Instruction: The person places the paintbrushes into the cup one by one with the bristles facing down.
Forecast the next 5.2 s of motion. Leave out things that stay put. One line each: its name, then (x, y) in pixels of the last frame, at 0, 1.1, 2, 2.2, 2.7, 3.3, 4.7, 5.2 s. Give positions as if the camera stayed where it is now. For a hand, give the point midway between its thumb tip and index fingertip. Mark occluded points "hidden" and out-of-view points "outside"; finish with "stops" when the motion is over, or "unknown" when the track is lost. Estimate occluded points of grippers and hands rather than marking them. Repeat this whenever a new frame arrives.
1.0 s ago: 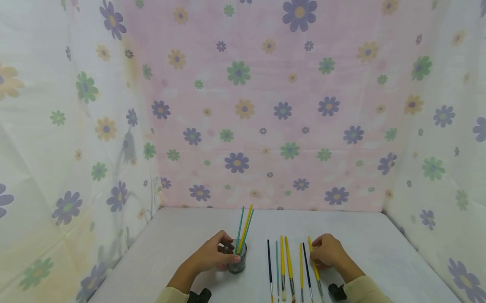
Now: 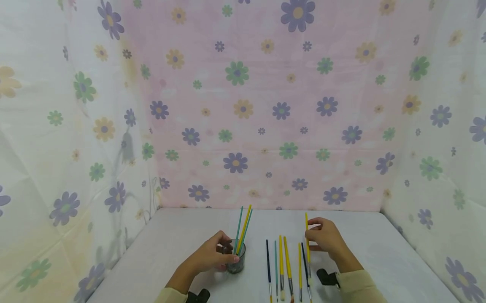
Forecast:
yellow paintbrush: (308, 247) (301, 223) (291, 217) (286, 217) (274, 219) (262, 226) (250, 237) (250, 237)
right hand: (301, 229) (302, 204) (293, 202) (289, 203) (277, 206) (264, 213) (250, 226) (251, 226)

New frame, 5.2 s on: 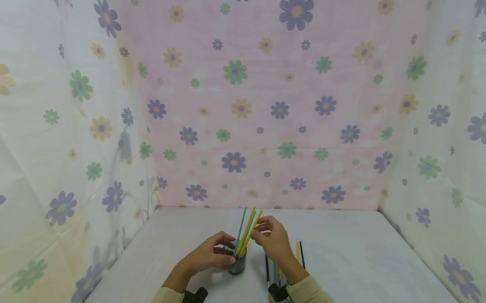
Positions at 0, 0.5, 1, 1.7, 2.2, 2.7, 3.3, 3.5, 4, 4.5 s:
right hand: (249, 226) (257, 226) (273, 229) (295, 236) (303, 247) (299, 255) (298, 256) (299, 256) (299, 252) (299, 241)

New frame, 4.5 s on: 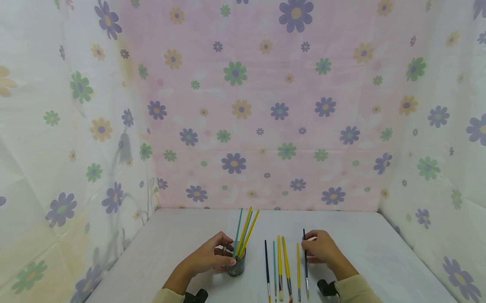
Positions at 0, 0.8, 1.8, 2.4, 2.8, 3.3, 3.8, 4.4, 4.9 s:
thin dark paintbrush: (306, 263) (299, 241) (282, 223) (267, 226) (259, 231) (251, 238) (248, 242) (248, 243) (245, 236)
right hand: (299, 242) (292, 219) (283, 206) (269, 210) (262, 215) (252, 223) (249, 227) (247, 229) (253, 231)

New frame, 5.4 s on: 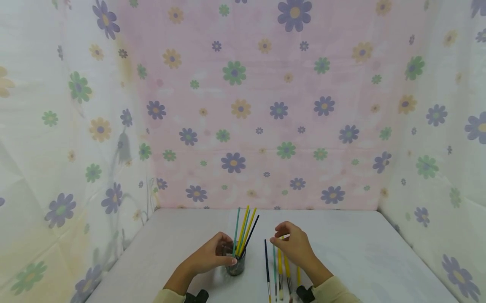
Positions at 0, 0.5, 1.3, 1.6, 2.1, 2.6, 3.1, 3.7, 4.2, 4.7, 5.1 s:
thin yellow paintbrush: (298, 275) (298, 275) (298, 275) (298, 275) (295, 274) (296, 273) (298, 268) (297, 257) (295, 245) (287, 229) (281, 221)
right hand: (267, 235) (285, 238) (297, 250) (294, 254) (290, 257) (290, 256) (291, 249) (289, 234) (287, 221) (283, 209) (280, 204)

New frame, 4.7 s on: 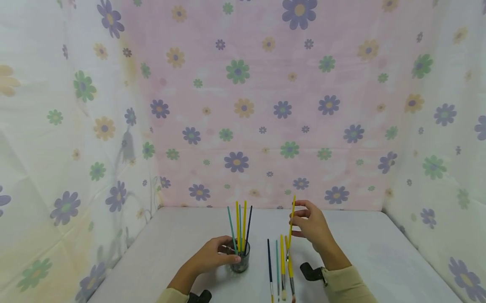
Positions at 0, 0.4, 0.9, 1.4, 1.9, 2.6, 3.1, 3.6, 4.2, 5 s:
thin yellow paintbrush: (291, 229) (285, 222) (277, 216) (263, 222) (256, 230) (253, 236) stops
right hand: (286, 209) (283, 204) (277, 203) (264, 209) (255, 217) (250, 223) (249, 225) (250, 225) (257, 225) (277, 234)

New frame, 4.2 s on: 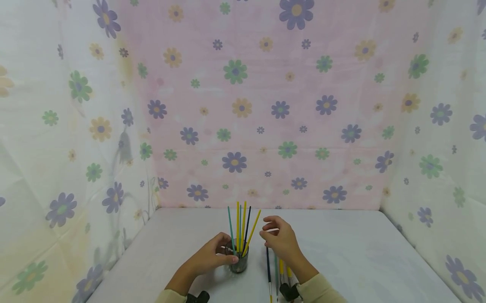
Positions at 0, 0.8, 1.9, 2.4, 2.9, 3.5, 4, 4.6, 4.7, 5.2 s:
thick yellow flat paintbrush: (289, 273) (289, 273) (289, 273) (289, 271) (291, 270) (292, 267) (291, 257) (288, 246) (287, 244) (288, 233)
right hand: (256, 225) (275, 234) (284, 249) (282, 252) (283, 252) (283, 250) (283, 238) (282, 225) (282, 224) (283, 215)

